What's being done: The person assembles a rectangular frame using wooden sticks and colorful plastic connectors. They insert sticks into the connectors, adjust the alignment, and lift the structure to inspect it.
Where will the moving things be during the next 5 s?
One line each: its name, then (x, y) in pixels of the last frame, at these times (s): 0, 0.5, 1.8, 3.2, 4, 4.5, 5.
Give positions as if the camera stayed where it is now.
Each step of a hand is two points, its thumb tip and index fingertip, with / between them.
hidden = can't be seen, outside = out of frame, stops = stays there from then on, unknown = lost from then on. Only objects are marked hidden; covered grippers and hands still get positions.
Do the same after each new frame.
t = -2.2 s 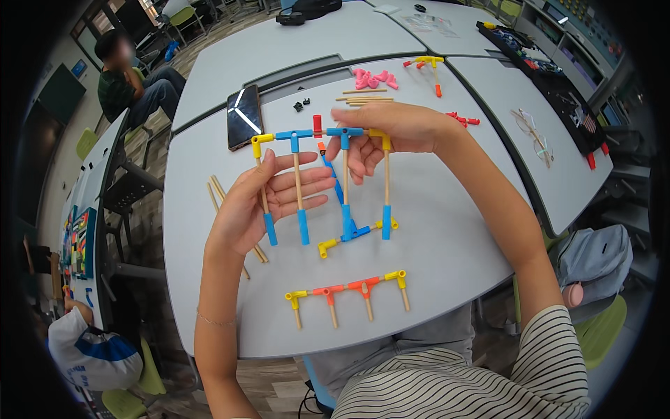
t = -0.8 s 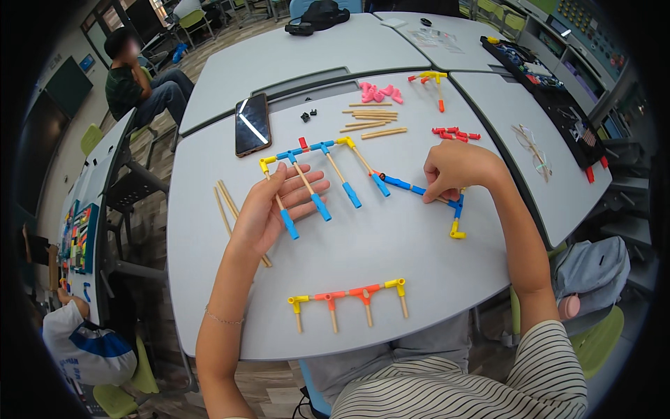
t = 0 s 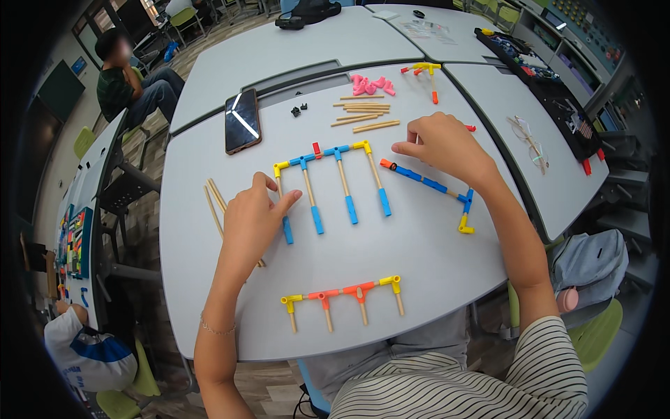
short wooden stick: (377, 127) (377, 127) (366, 129) (338, 251) (335, 254) stops
left hand: (298, 197)/(270, 194) (318, 214)/(305, 160) (292, 180)/(292, 161) (296, 230)/(310, 221) (303, 222)/(308, 214) (303, 221)/(312, 213) (295, 221)/(311, 215)
right hand: (396, 153)/(419, 152) (372, 208)/(354, 141) (377, 151)/(373, 134) (344, 256)/(344, 259) (341, 260)/(342, 261) (329, 258)/(341, 243) (330, 252)/(349, 226)

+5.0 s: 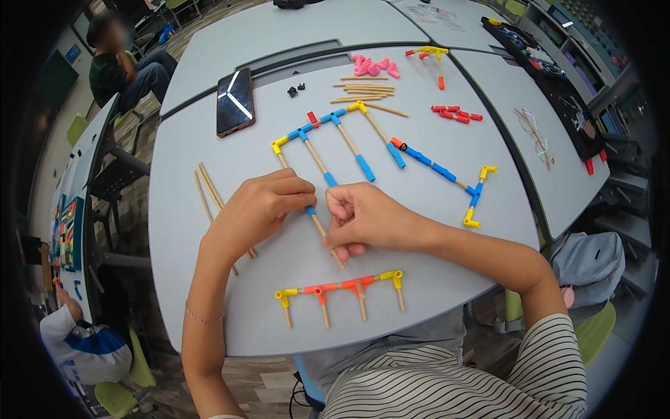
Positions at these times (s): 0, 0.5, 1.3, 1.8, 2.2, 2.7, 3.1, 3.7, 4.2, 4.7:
four-pronged stick frame with blue and yellow connectors: (315, 125) (320, 122) (316, 122) (308, 124) (305, 126) (309, 123) (298, 126) stops
short wooden stick: (328, 242) (324, 240) (313, 240) (310, 244) (312, 248) (307, 244) (303, 245) (309, 248) (309, 253) (312, 253)
short wooden stick: (386, 109) (386, 109) (394, 106) (348, 215) (341, 225) (337, 222) (332, 225) (336, 227) (338, 235) (339, 234)
left hand: (290, 208)/(307, 202) (290, 206)/(306, 200) (309, 198)/(330, 184) (311, 197)/(325, 188) (312, 196)/(324, 187) (311, 197)/(324, 185) (301, 200)/(313, 187) (303, 206)/(315, 189) stops
right hand: (327, 242)/(349, 215) (326, 241)/(344, 224) (408, 121)/(413, 119) (372, 240)/(391, 256) (366, 244)/(379, 261) (352, 243)/(367, 261) (341, 244)/(354, 259) (340, 242)/(356, 254) (325, 225)/(345, 241) (323, 222)/(340, 239)

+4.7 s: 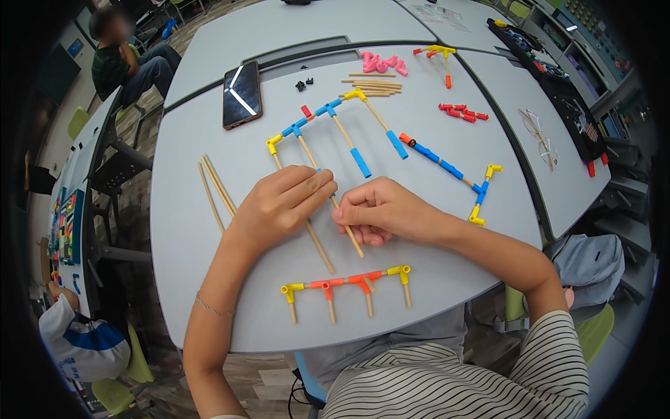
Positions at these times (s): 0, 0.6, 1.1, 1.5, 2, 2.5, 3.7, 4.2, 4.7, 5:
four-pronged stick frame with blue and yellow connectors: (310, 117) (316, 122) (312, 124) (312, 123) (312, 123) (312, 123) (305, 129) (297, 140) (305, 130) (300, 132)
short wooden stick: (319, 247) (314, 249) (314, 246) (311, 244) (311, 244) (311, 244) (323, 251) (334, 260) (318, 254) (316, 253)
short wooden stick: (366, 95) (366, 95) (366, 95) (366, 95) (366, 95) (393, 107) (389, 200) (392, 206) (385, 207) (382, 206)
left hand: (313, 201)/(325, 184) (315, 201)/(328, 185) (308, 202)/(322, 187) (298, 188)/(326, 173) (307, 183)/(329, 166) (318, 189)/(342, 170) (343, 178)/(362, 169) (344, 183)/(361, 177) (341, 179)/(358, 173) (341, 181)/(356, 173)
right hand: (331, 216)/(347, 233) (333, 214)/(347, 236) (352, 182)/(368, 206) (393, 106)/(389, 94) (391, 106)/(389, 96) (416, 115)/(419, 115) (403, 230)/(405, 239) (376, 202)/(394, 211) (368, 194)/(377, 211) (366, 205)/(386, 214)

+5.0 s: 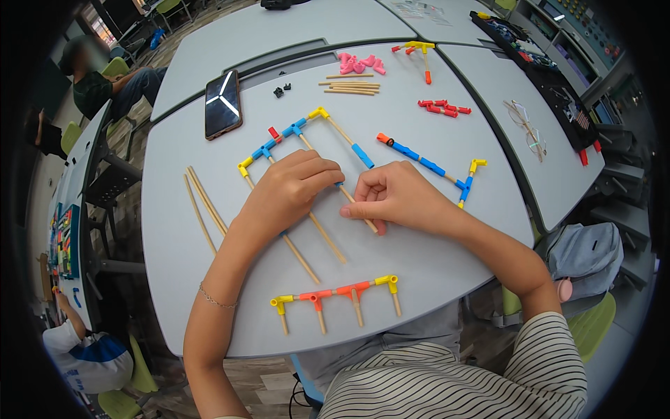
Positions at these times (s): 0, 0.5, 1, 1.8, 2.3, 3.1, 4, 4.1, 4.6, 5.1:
short wooden stick: (300, 258) (297, 258) (304, 261) (301, 257) (295, 259) (291, 261) (301, 277) (299, 272) (297, 270) (291, 265)
short wooden stick: (328, 237) (324, 240) (331, 243) (326, 238) (322, 244) (318, 246) (328, 256) (326, 252) (324, 250) (320, 246)
short wooden stick: (358, 209) (354, 211) (360, 218) (358, 214) (352, 219) (348, 224) (355, 232) (353, 229) (352, 227) (349, 222)
short wooden stick: (349, 92) (349, 92) (349, 92) (349, 92) (354, 93) (390, 207) (385, 214) (382, 211) (384, 207) (381, 203)
left hand: (322, 185)/(336, 177) (320, 183)/(336, 175) (324, 192)/(342, 182) (319, 187)/(339, 179) (320, 195)/(339, 185) (344, 175)/(362, 168) (343, 188)/(362, 177) (343, 183)/(363, 172) (342, 182)/(362, 171) (345, 175)/(363, 166)
right hand: (346, 208)/(368, 216) (342, 197)/(354, 221) (346, 208)/(364, 222) (367, 91)/(378, 91) (360, 91)/(368, 87) (399, 215)/(402, 220) (369, 202)/(383, 212) (367, 193)/(381, 208) (374, 205)/(393, 219) (371, 197)/(388, 213)

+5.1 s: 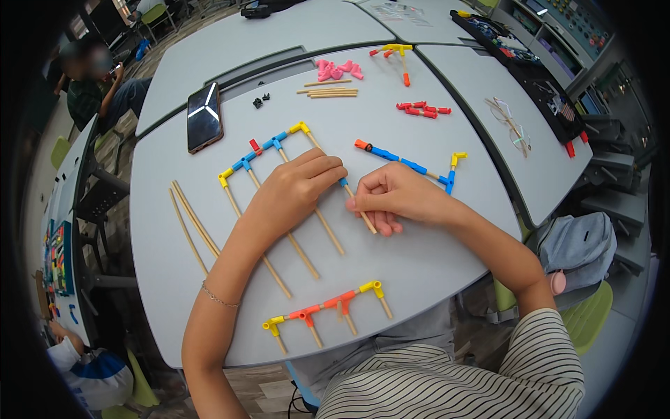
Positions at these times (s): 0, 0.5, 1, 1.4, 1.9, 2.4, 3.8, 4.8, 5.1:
four-pronged stick frame with blue and yellow connectors: (259, 152) (258, 150) (262, 149) (263, 146) (258, 143) (254, 145) (253, 142) (277, 144) (278, 143)
blue T-shaped assembly with yellow elbows: (414, 167) (412, 164) (373, 175) (291, 217) (288, 217) (293, 215) (294, 209) stops
short wooden stick: (275, 275) (276, 269) (271, 270) (266, 268) (266, 263) (265, 265) (266, 261) (269, 268) (271, 270)
short wooden stick: (303, 255) (301, 249) (297, 251) (292, 248) (290, 242) (289, 242) (289, 240) (297, 254) (297, 255)
short wooden stick: (329, 230) (329, 225) (328, 230) (329, 240) (330, 229) (322, 221) (319, 214) (329, 238) (330, 238)
short wooden stick: (360, 209) (361, 205) (362, 213) hidden hidden hidden hidden (368, 228) (369, 228)
left hand: (323, 184)/(341, 173) (286, 192)/(302, 168) (280, 202)/(282, 178) (267, 192)/(270, 168) (275, 196)/(273, 174) (268, 211)/(275, 198) (262, 222)/(273, 215) (269, 213)/(274, 203) (294, 220)/(290, 186)
right hand: (349, 204)/(368, 219) (415, 175)/(424, 163) (378, 180)/(389, 176) (308, 220)/(327, 222) (309, 218)/(333, 217) (354, 242)/(355, 237) (343, 242)/(349, 232) (314, 190)/(325, 182) (312, 184)/(324, 176)

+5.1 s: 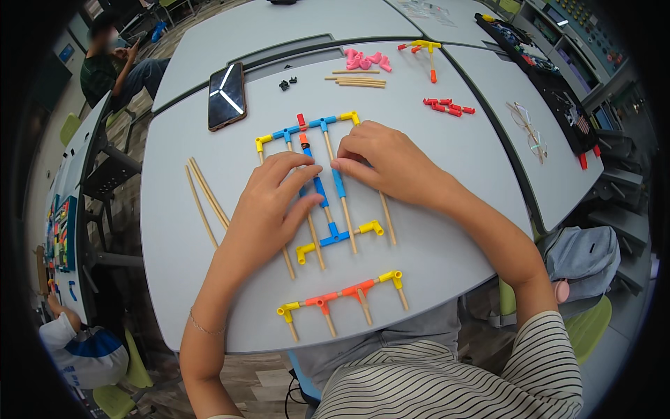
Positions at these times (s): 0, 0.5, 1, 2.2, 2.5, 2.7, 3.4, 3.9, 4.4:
long wooden stick: (202, 214) (202, 214) (202, 214) (200, 219) (199, 220) (199, 220) (192, 245) stops
left hand: (317, 205)/(316, 170) (336, 234)/(319, 159) (326, 207)/(310, 147) (200, 189)/(192, 202) (197, 190)/(193, 201) (196, 189)/(193, 201) (213, 170)/(198, 190) (206, 174)/(197, 191) (207, 138)/(216, 160)
right hand: (338, 169)/(349, 163) (334, 177)/(347, 166) (340, 156)/(351, 147) (441, 72)/(444, 72) (439, 74)/(442, 74) (438, 74)/(441, 74) (437, 75)/(440, 73) (433, 76)/(436, 75) (388, 89)/(382, 94)

